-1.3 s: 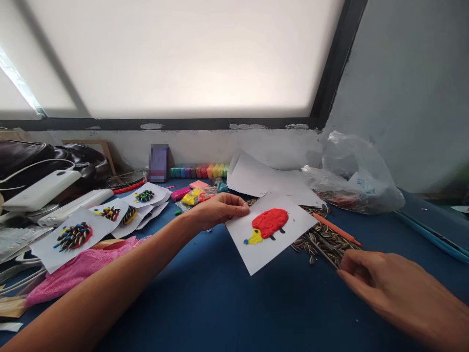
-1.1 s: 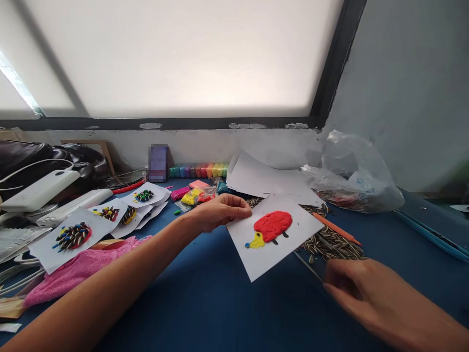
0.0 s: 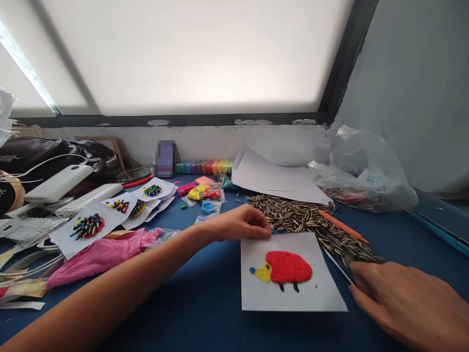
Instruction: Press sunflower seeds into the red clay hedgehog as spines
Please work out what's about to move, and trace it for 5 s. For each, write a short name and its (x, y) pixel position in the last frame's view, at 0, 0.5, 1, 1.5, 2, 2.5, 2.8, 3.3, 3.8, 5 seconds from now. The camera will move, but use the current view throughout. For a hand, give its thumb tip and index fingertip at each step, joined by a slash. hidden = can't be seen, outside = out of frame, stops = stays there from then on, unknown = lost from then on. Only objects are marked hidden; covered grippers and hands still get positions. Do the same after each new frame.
white card with red clay hedgehog: (288, 271) (288, 275) (286, 288) (285, 288) (268, 243) (285, 272) (285, 289) stops
thin sculpting tool: (340, 269) hidden hidden hidden (373, 315) stops
left hand: (273, 238)/(268, 241) (273, 239)/(268, 240) (260, 243)/(266, 250) (247, 258)/(248, 259) (249, 222)/(247, 222) (254, 240)/(261, 244) (251, 243)/(265, 248) (252, 246)/(261, 249) stops
right hand: (358, 288)/(370, 305) (313, 268)/(336, 295) (317, 279)/(333, 299) (322, 272)/(330, 291) (301, 313)/(292, 315) (324, 269)/(298, 245) (335, 250)/(316, 238) (311, 238)/(305, 246) (310, 233)/(303, 236) (298, 237)/(295, 241)

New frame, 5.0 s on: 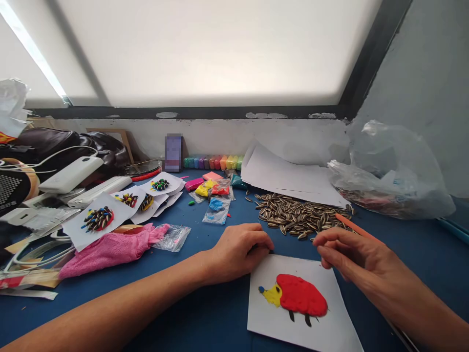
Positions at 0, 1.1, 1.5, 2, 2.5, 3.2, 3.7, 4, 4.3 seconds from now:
striped sunflower seed: hidden (304, 260) (301, 263) (298, 264) (298, 270) (285, 269) (283, 271) stops
left hand: (264, 249)/(272, 253) (264, 251)/(265, 255) (266, 249)/(272, 247) (288, 269)/(290, 257) (296, 270)/(295, 272) (267, 258)/(280, 263) (270, 258)/(280, 267) stops
right hand: (316, 247)/(312, 249) (307, 261)/(296, 262) (305, 262)/(297, 267) (304, 264)/(297, 265) (305, 274)/(298, 282) (294, 266)/(287, 277) (292, 266)/(284, 278) (292, 268)/(284, 280) (294, 270)/(284, 282)

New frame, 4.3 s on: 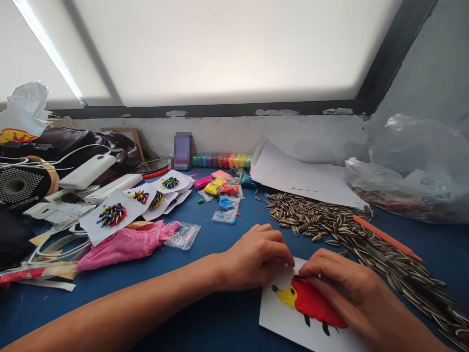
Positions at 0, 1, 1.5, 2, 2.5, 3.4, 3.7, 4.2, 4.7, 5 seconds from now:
striped sunflower seed: hidden hidden hidden hidden hidden (311, 253) (309, 282) (303, 283) stops
left hand: (281, 260)/(293, 270) (287, 277)/(294, 284) (283, 274)/(291, 281) (282, 272)/(287, 282) (277, 261)/(288, 264) (277, 261)/(287, 260) (278, 261)/(287, 262) (275, 262)/(287, 266) (276, 263)/(287, 268) (275, 262)/(291, 270)
right hand: (310, 275)/(300, 287) (309, 275)/(298, 288) (308, 274)/(298, 289) (309, 273)/(298, 288) (325, 252)/(313, 252) (316, 254)/(312, 262) (321, 285)/(308, 289) (317, 285)/(302, 289) (314, 284)/(301, 286) (313, 285)/(301, 290)

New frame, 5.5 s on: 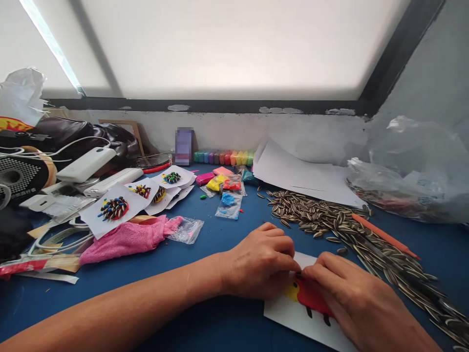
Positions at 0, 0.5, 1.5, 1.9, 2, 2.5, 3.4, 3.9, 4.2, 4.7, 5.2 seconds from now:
left hand: (287, 269)/(300, 274) (288, 266)/(298, 271) (282, 255)/(292, 259) (281, 255)/(291, 259) (280, 255)/(291, 259) (280, 253)/(293, 256) (281, 253)/(293, 255) (281, 253)/(293, 256) (280, 254)/(292, 257) (283, 255)/(295, 262) (287, 256)/(296, 256)
right hand: (321, 273)/(306, 284) (323, 271)/(317, 281) (303, 225)/(301, 231) (289, 220)/(287, 229) (294, 221)/(292, 229) (328, 283)/(315, 288) (316, 282)/(305, 286) (314, 282)/(306, 289) (312, 284)/(305, 289) (337, 264)/(328, 267) (349, 245)/(338, 247)

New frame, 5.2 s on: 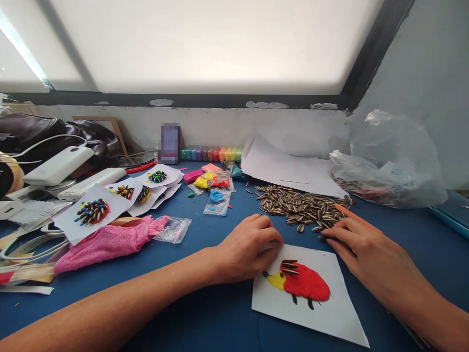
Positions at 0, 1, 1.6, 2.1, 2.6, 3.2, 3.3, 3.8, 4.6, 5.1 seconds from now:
striped sunflower seed: (322, 238) (302, 276) (291, 271) stops
striped sunflower seed: hidden hidden hidden hidden hidden hidden hidden (297, 227) (303, 278) (297, 279)
right hand: (330, 234)/(322, 236) (311, 275)/(303, 286) (304, 277)/(293, 279) (302, 274)/(299, 286) (299, 275)/(296, 283) (323, 252)/(318, 256) (327, 243)/(321, 244) (304, 222)/(299, 232) (306, 286)/(298, 282) (308, 288)/(296, 285)

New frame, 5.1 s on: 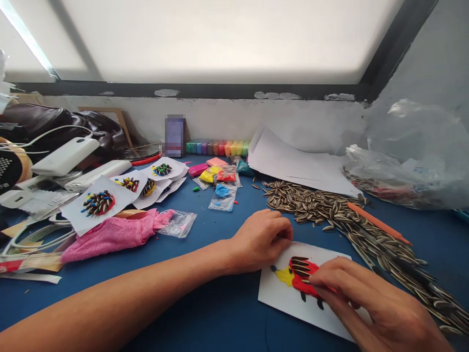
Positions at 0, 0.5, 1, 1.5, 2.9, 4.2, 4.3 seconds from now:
striped sunflower seed: hidden hidden hidden hidden (333, 226) (305, 284) (304, 283)
left hand: (285, 239)/(287, 244) (285, 240)/(287, 244) (285, 239)/(287, 244) (285, 239)/(287, 244) (282, 239)/(288, 244) (285, 296)/(303, 255) (285, 294)/(303, 255)
right hand: (321, 292)/(308, 288) (313, 290)/(301, 284) (309, 289)/(303, 291) (310, 286)/(303, 290) (341, 225)/(334, 231) (320, 292)/(306, 288) (321, 290)/(307, 290)

